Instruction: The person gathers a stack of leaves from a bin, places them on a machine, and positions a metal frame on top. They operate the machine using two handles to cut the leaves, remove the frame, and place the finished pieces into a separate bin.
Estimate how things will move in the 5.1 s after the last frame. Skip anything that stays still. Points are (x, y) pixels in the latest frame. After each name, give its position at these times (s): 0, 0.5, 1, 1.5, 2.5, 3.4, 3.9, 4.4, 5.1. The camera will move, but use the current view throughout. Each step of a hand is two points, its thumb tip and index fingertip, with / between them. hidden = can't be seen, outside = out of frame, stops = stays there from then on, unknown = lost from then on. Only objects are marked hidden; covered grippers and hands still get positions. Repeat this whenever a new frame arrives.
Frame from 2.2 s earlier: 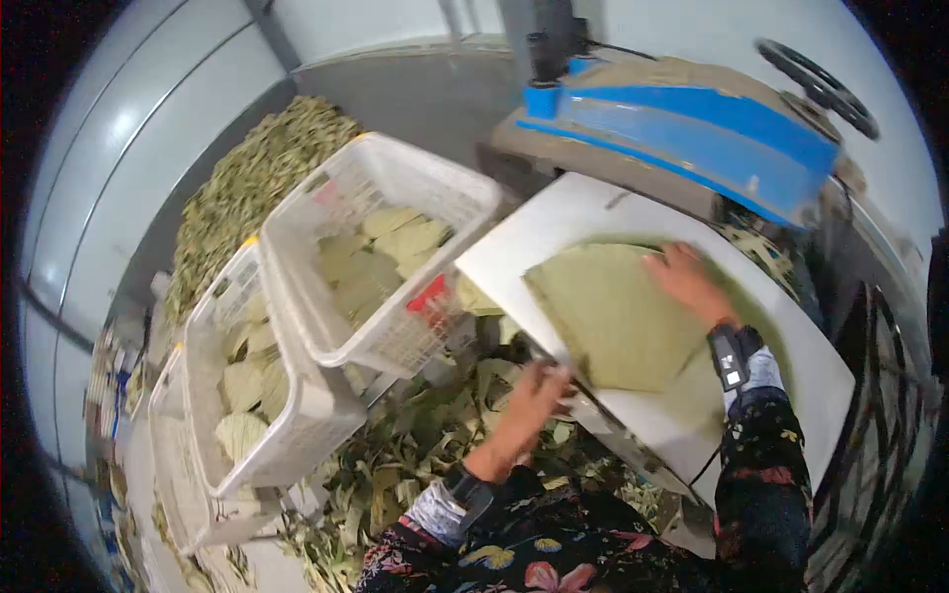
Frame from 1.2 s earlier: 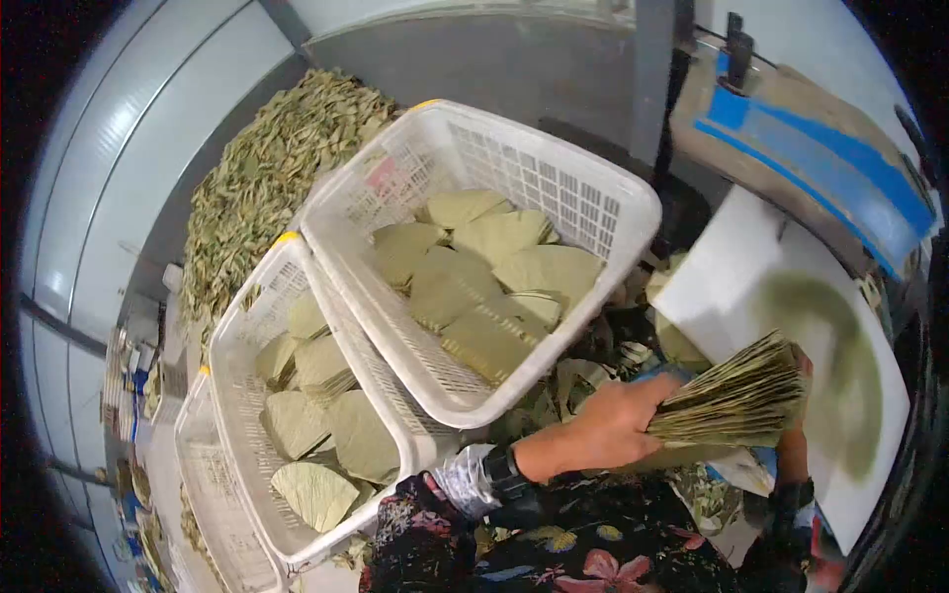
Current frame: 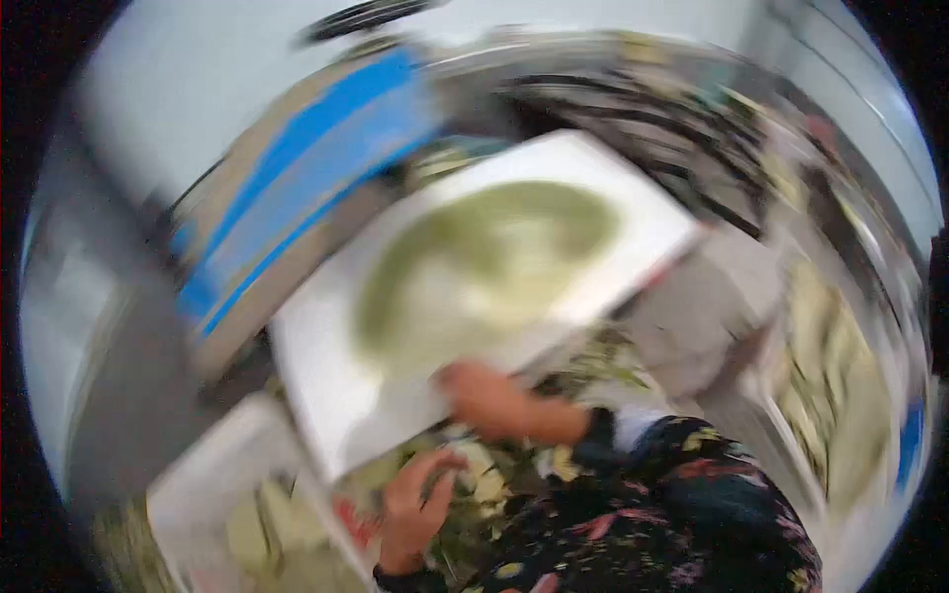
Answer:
stack of large dried leaves: hidden (880, 429) (873, 432) (866, 429) (885, 371) (834, 248) (661, 163) (604, 150) (606, 114)
left hand: (445, 474)/(443, 452) (692, 415)/(692, 410) (774, 439)/(782, 422) (784, 445)/(789, 440) (801, 394)/(796, 383) (708, 302)/(679, 269) (482, 317)/(463, 287) (466, 339)/(441, 319) (475, 315)/(428, 311)
right hand: (466, 404)/(457, 388) (782, 437)/(794, 425) (855, 467)/(864, 475) (866, 459)/(877, 466) (794, 449)/(805, 425) (794, 307)/(771, 287) (690, 225)/(666, 213) (642, 174)/(617, 161) (634, 156)/(614, 149)

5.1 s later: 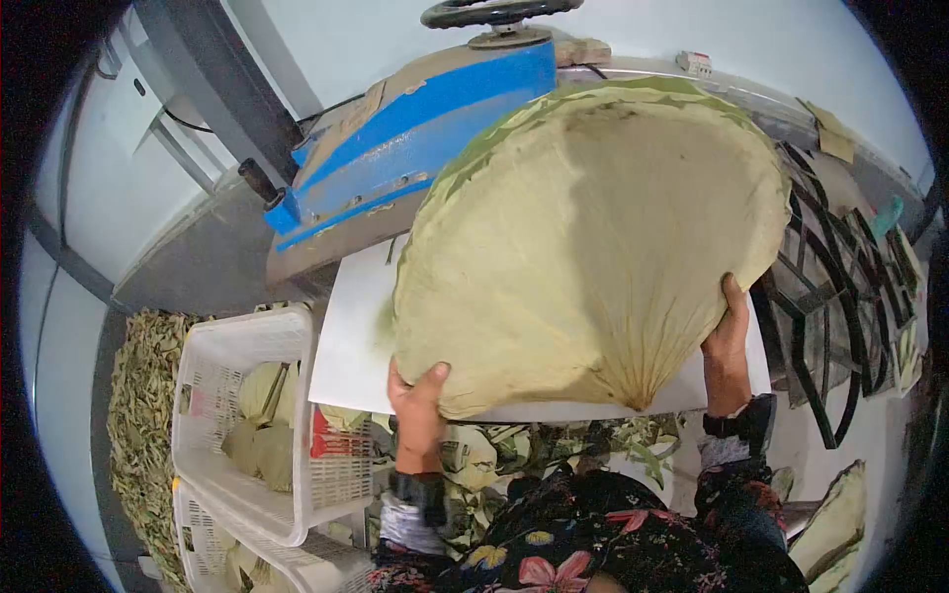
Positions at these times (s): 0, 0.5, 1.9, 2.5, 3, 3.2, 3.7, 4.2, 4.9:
stack of large dried leaves: (590, 252) (518, 302) (543, 285) (496, 301) (470, 302) (482, 301) (534, 294) (536, 292) (477, 311)
black fan-shaped metal cutting frame: (826, 282) (826, 282) (807, 279) (637, 270) (458, 288) (476, 285) (530, 274) (529, 274) (514, 280)
left hand: (440, 364)/(416, 336) (393, 318)/(386, 307) (531, 396)/(528, 357) (532, 403)/(529, 370) (527, 397)/(531, 371) (526, 402)/(536, 372) (531, 406)/(542, 357) (525, 407)/(533, 359) (501, 444)/(506, 428)
right hand: (725, 278)/(716, 255) (623, 319)/(648, 302) (866, 289)/(865, 288) (727, 321)/(711, 300) (516, 324)/(501, 315) (524, 332)/(509, 319) (530, 323)/(523, 315) (533, 331)/(524, 322) (502, 386)/(511, 362)

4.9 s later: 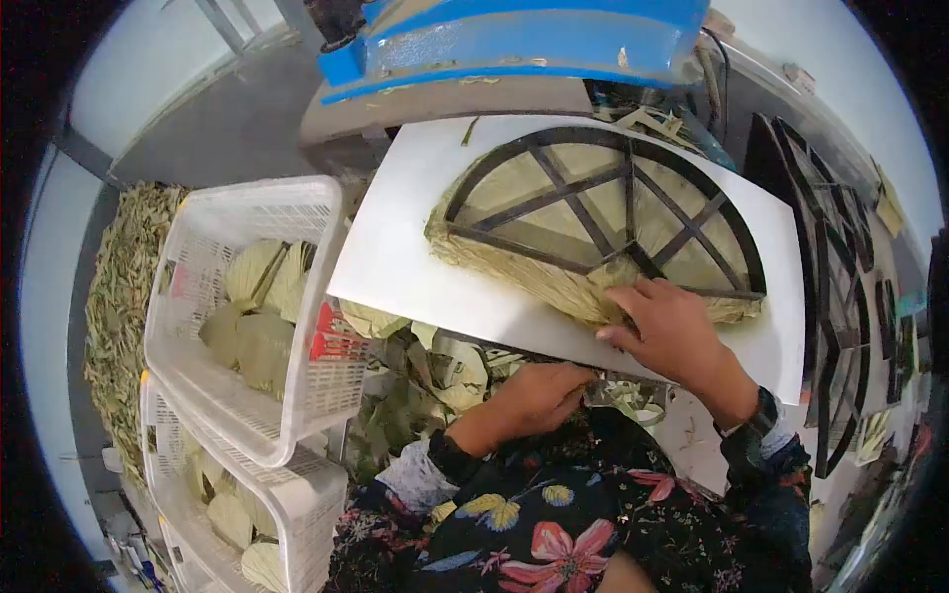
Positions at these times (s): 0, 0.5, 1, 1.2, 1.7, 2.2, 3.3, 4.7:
stack of large dried leaves: (601, 230) (593, 238) (592, 243) (593, 240) (586, 238) (590, 233) (597, 232) (652, 244)
black fan-shaped metal cutting frame: (615, 205) (615, 205) (615, 205) (615, 205) (615, 205) (615, 205) (615, 205) (637, 222)
left hand: (577, 389)/(590, 373) (588, 377)/(595, 363) (586, 363)/(597, 335) (585, 359)/(593, 335) (585, 315)/(607, 325) (604, 304)/(623, 320) (594, 326)/(607, 336) (688, 304)/(709, 277)
right hand: (611, 326)/(622, 300) (598, 333)/(615, 313) (599, 337)/(614, 312) (603, 327)/(617, 310) (616, 296)/(632, 291) (616, 296)/(633, 289) (617, 312)/(628, 298) (698, 354)/(714, 327)

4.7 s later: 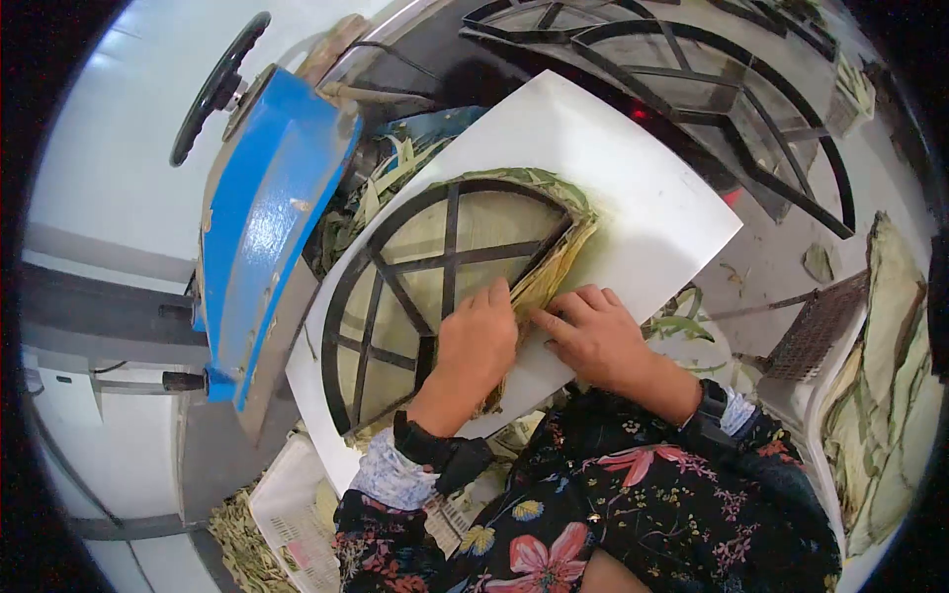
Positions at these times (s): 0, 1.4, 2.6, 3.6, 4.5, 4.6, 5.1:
stack of large dried leaves: (449, 296) (441, 297) (532, 242) stops
black fan-shaped metal cutting frame: (430, 289) (421, 290) (522, 234) stops
blue press swing head with two handles: (267, 230) (267, 230) (276, 283) (310, 294) (313, 295) (307, 296) (320, 288)
left hand: (505, 319)/(496, 279) (502, 326)/(492, 278) (185, 413)/(185, 411) (189, 441)/(196, 426) (203, 450)/(213, 434) (200, 461)/(212, 440) (203, 478)/(221, 443)
right hand: (556, 344)/(540, 313) (560, 337)/(549, 315) (478, 426)/(448, 412) (226, 466)/(246, 479) (261, 457)/(275, 468) (263, 458)/(272, 461) (297, 312)/(349, 351)

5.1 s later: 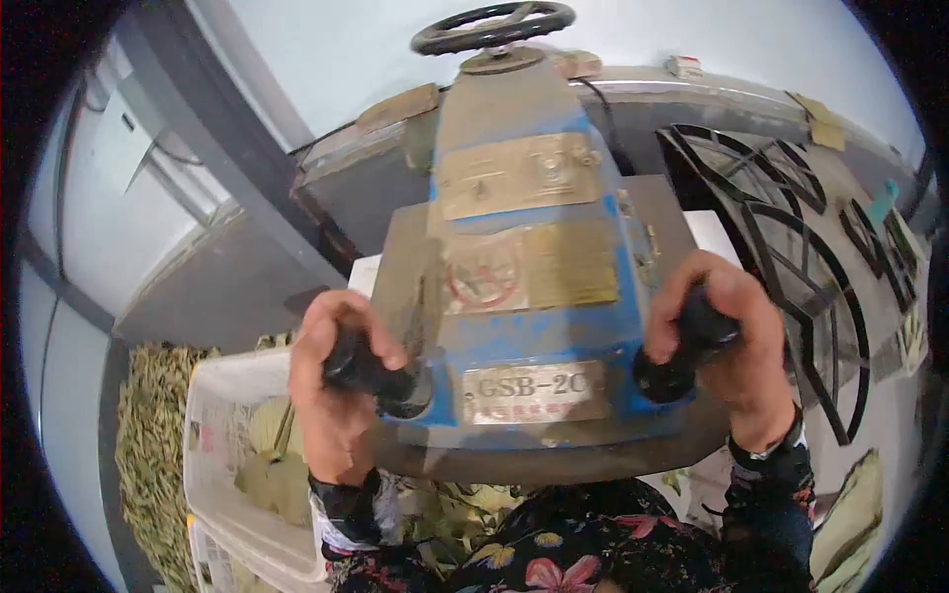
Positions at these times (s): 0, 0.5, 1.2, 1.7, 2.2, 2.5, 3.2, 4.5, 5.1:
stack of large dried leaves: (656, 329) (656, 329) (656, 329) (656, 329) (656, 329) (522, 337) (520, 321) (510, 377) (519, 376)
black fan-shaped metal cutting frame: (653, 318) (653, 318) (653, 318) (653, 318) (653, 318) (653, 318) (653, 318) (524, 356) (692, 284)
blue press swing head with two handles: (526, 252) (586, 239) (580, 246) (495, 256) (425, 217) (414, 179) stops
left hand: (315, 319)/(360, 303) (448, 344)/(464, 323) (483, 350)/(489, 335) (246, 316)/(266, 297) (338, 341)/(281, 313) (508, 419)/(524, 385) (417, 539)/(392, 519) (475, 397)/(508, 370) (571, 432)/(576, 403)
right hand: (714, 281)/(663, 318) (781, 245)/(756, 277) (773, 257)/(753, 279) (563, 414)/(563, 324) (662, 291)/(685, 268) (652, 291)/(678, 281) (536, 496)/(509, 484) (565, 354)/(580, 343) (722, 277)/(731, 285)

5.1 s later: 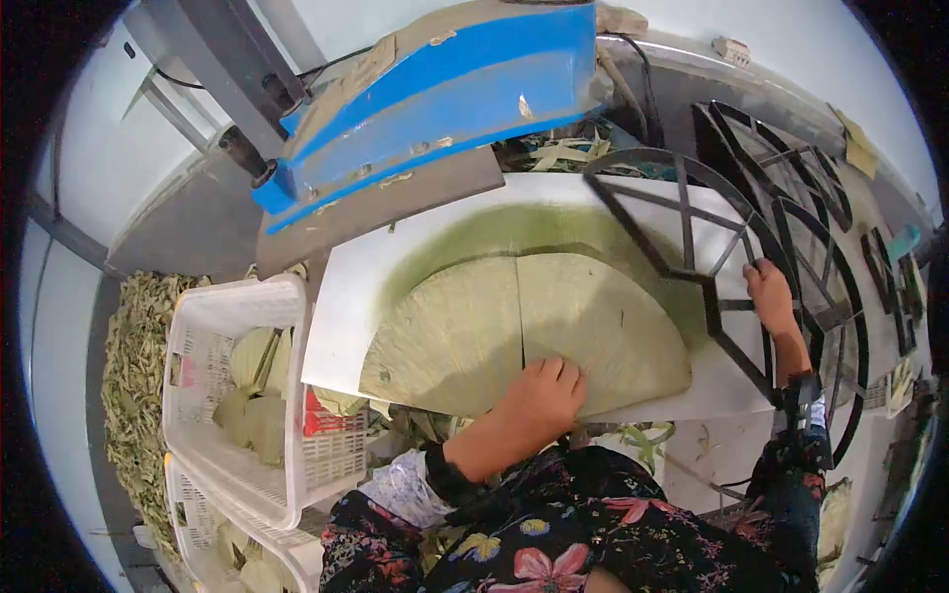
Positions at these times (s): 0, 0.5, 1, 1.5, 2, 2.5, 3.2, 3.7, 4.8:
stack of large dried leaves: (522, 334) (518, 321) (459, 345) (452, 379) (235, 525) (234, 592) hidden hidden hidden
black fan-shaped metal cutting frame: (712, 267) (707, 259) (698, 219) (698, 219) (698, 219) (698, 219) (698, 219) (698, 219) hidden
left hand: (571, 404)/(582, 374) (521, 392)/(525, 352) (451, 426)/(454, 418) (404, 426)/(409, 408) (222, 560)/(215, 553) outside (421, 455)/(432, 450) (650, 575)/(652, 568) unknown
right hand: (747, 268)/(754, 278) (744, 257)/(755, 246) (492, 282)/(485, 243) (458, 344)/(455, 312) (439, 333)/(431, 309) (421, 328)/(424, 306) (511, 518)/(519, 503) outside unknown

